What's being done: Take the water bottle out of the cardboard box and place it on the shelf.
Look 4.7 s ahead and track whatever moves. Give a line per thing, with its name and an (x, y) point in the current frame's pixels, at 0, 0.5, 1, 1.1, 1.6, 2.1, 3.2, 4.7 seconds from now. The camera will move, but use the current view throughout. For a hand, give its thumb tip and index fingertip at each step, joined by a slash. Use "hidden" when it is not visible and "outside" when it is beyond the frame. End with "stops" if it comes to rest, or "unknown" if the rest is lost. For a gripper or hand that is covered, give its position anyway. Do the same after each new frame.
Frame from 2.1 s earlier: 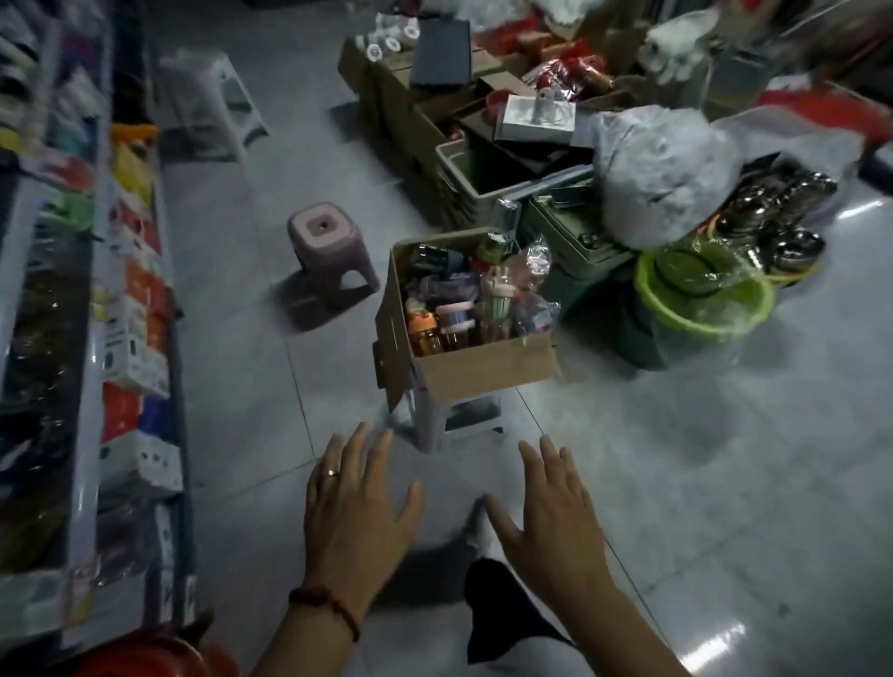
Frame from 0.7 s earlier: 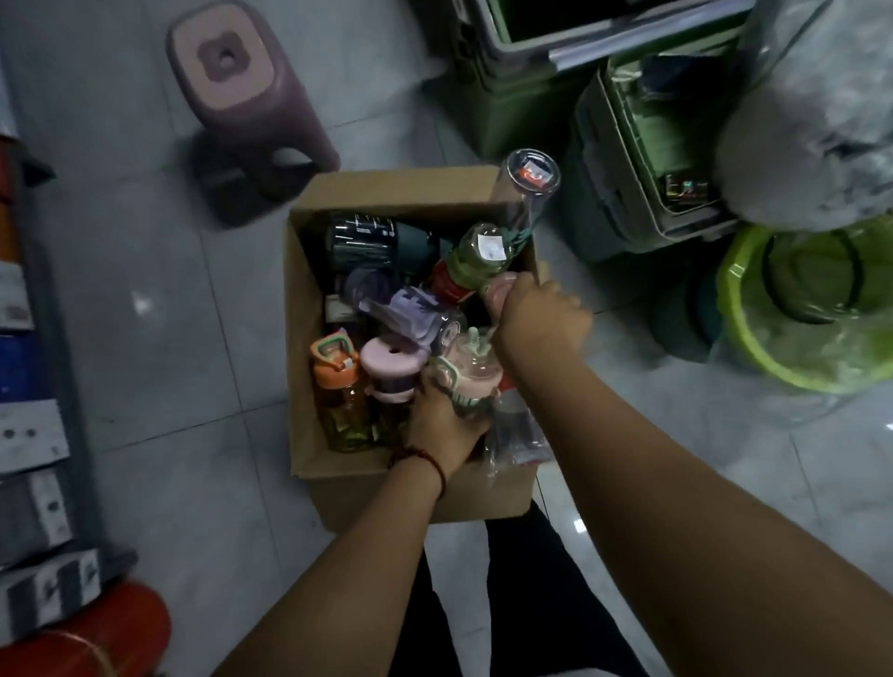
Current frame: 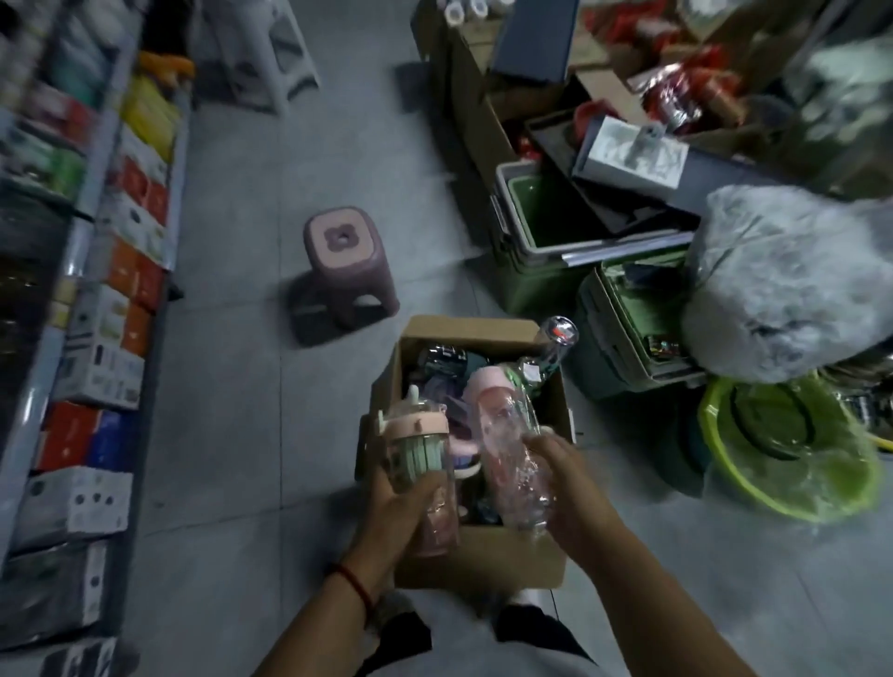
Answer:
peach-lidded bottle with green infuser: (421, 472) (224, 627) hidden hidden hidden hidden hidden hidden
pink bottle in plastic wrap: (507, 447) (340, 551) hidden hidden hidden hidden hidden hidden
left hand: (445, 473)/(416, 453) (270, 583)/(269, 580) outside unknown
right hand: (519, 436)/(511, 439) (364, 541)/(352, 510) outside unknown

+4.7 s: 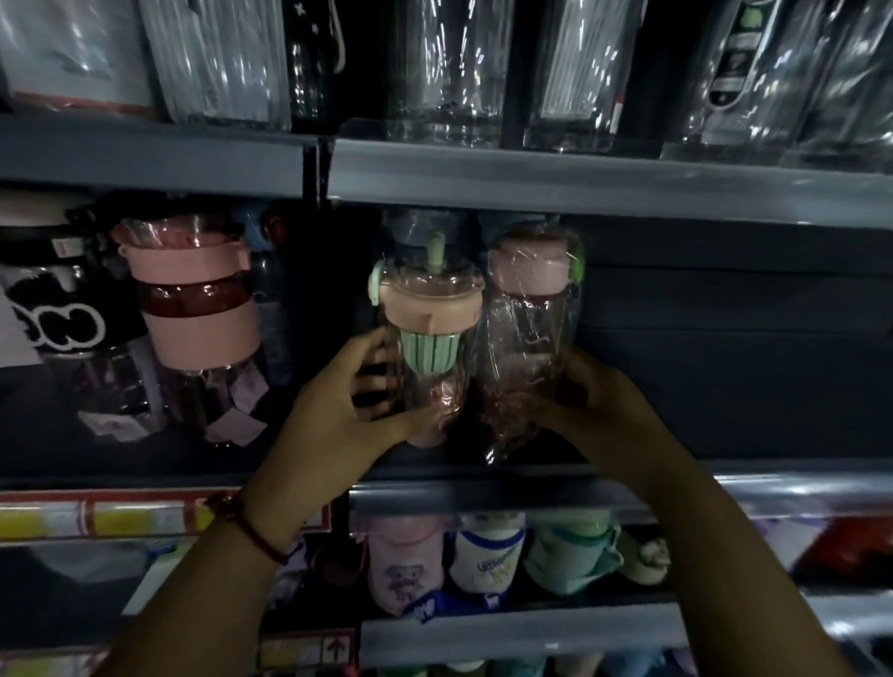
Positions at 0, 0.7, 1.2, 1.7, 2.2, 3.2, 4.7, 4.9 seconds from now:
left hand: (438, 418)/(404, 327) outside/(615, 602) outside unknown
right hand: (514, 402)/(518, 371) outside/(758, 608) outside unknown

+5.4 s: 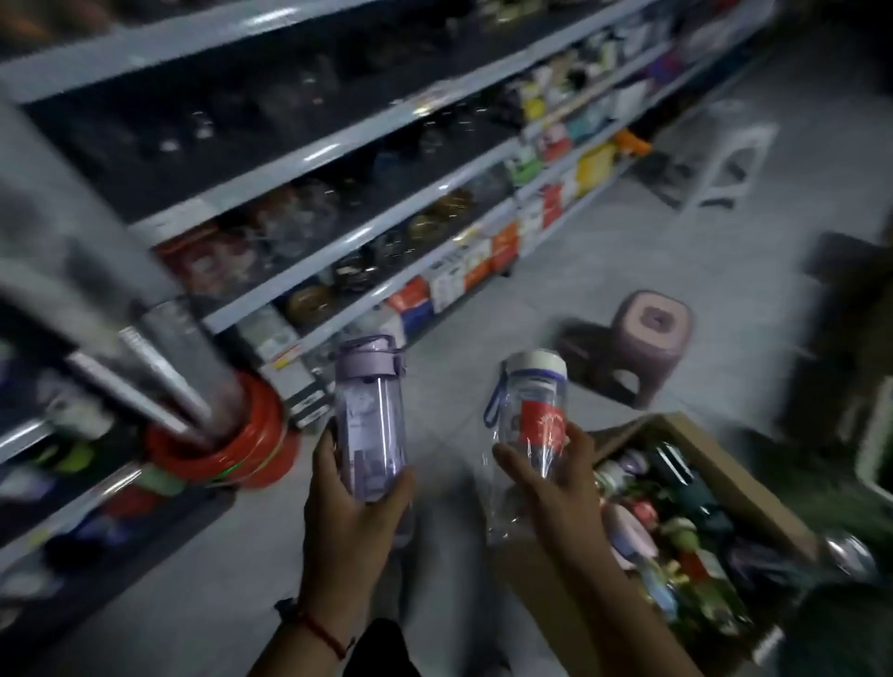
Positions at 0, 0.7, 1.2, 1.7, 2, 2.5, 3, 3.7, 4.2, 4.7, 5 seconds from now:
translucent purple bottle: (373, 436) outside hidden hidden hidden hidden hidden hidden hidden hidden hidden
clear bottle with white lid and blue strap: (527, 444) outside hidden hidden hidden hidden hidden outside outside hidden hidden
left hand: (419, 471)/(354, 418) outside unknown
right hand: (495, 451)/(545, 420) outside unknown

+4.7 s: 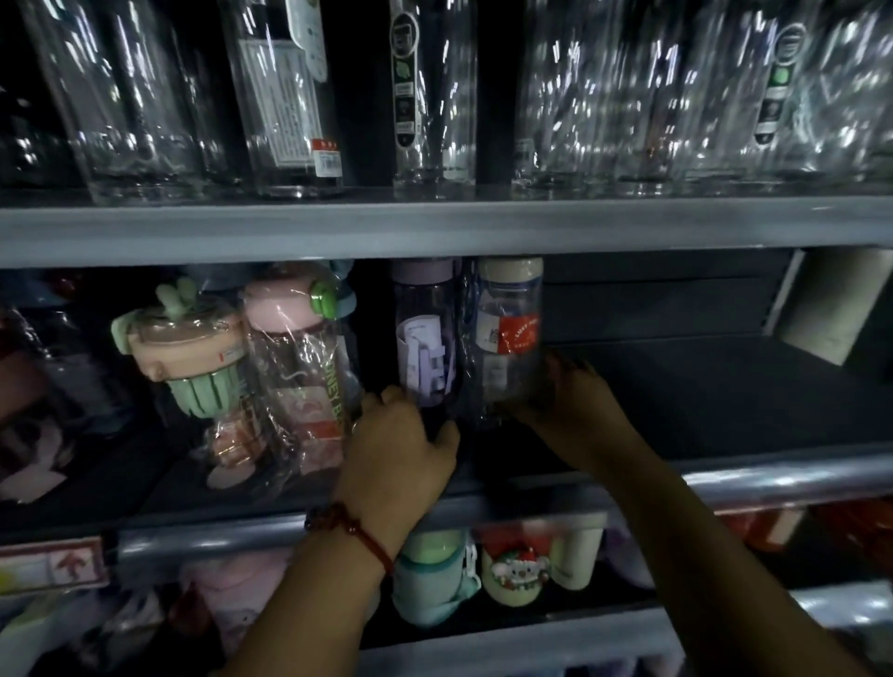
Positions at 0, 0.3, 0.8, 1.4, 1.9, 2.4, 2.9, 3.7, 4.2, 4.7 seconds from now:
left hand: (453, 421)/(414, 402) (555, 527)/(537, 462) outside outside unknown
right hand: (499, 400)/(511, 372) (570, 490)/(591, 438) outside unknown

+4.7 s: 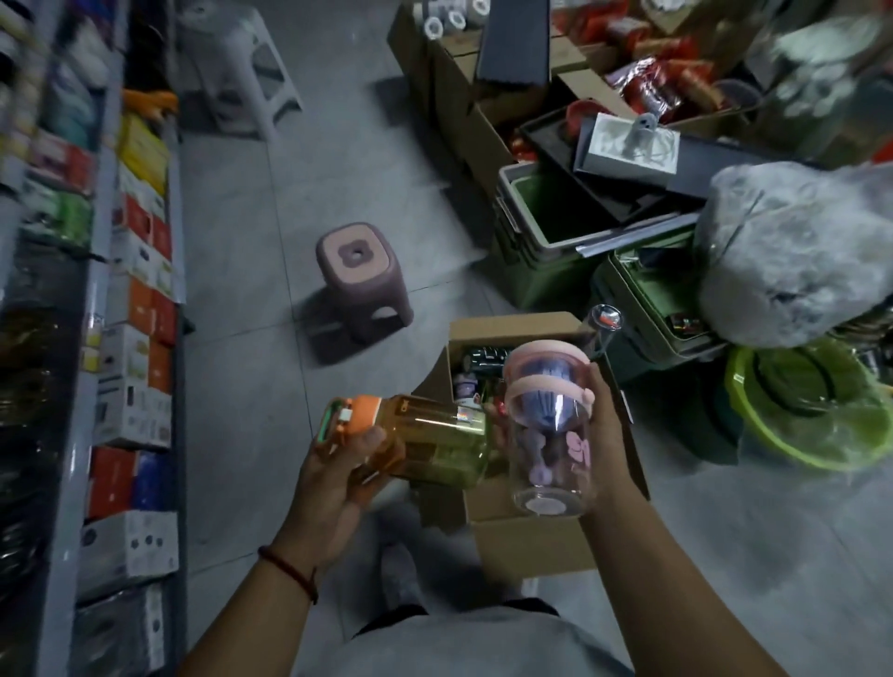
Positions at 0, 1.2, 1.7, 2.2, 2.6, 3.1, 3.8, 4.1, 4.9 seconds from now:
wide pink-lidded bottle with blue infuser: (548, 427) outside hidden hidden hidden hidden hidden hidden hidden

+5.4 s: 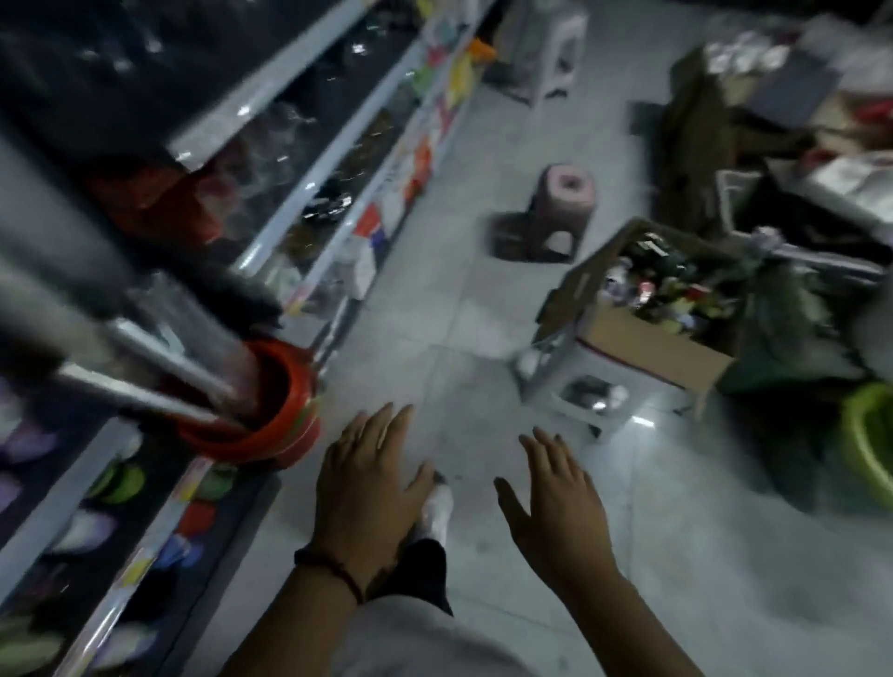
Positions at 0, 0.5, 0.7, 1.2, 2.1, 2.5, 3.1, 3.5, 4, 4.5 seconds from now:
clear bottle with grey-green lid and red label: (643, 295) (643, 295) (643, 295) (643, 295) (645, 294) (644, 294) (671, 256) (711, 200) (674, 157) (411, 213)
blue and yellow bunny-lid bottle: hidden (679, 320) (679, 320) (679, 320) (680, 315) (678, 302) (713, 277) (756, 212) (723, 153) (489, 174)
left hand: (429, 462)/(408, 412) (606, 286)/(605, 250) (639, 274)/(640, 241) (691, 238)/(681, 216) (658, 300)/(639, 283) (649, 295)/(636, 291) (671, 239)/(677, 251) (710, 186)/(710, 172) (709, 148)/(662, 128) (461, 194)/(352, 167)
right hand: (499, 471)/(526, 427) (659, 312)/(696, 307) (687, 290)/(718, 286) (721, 258)/(737, 253) (659, 319)/(694, 323) (663, 301)/(694, 304) (710, 264)/(730, 281) (761, 202)/(766, 210) (711, 154)/(719, 128) (478, 164)/(442, 145)

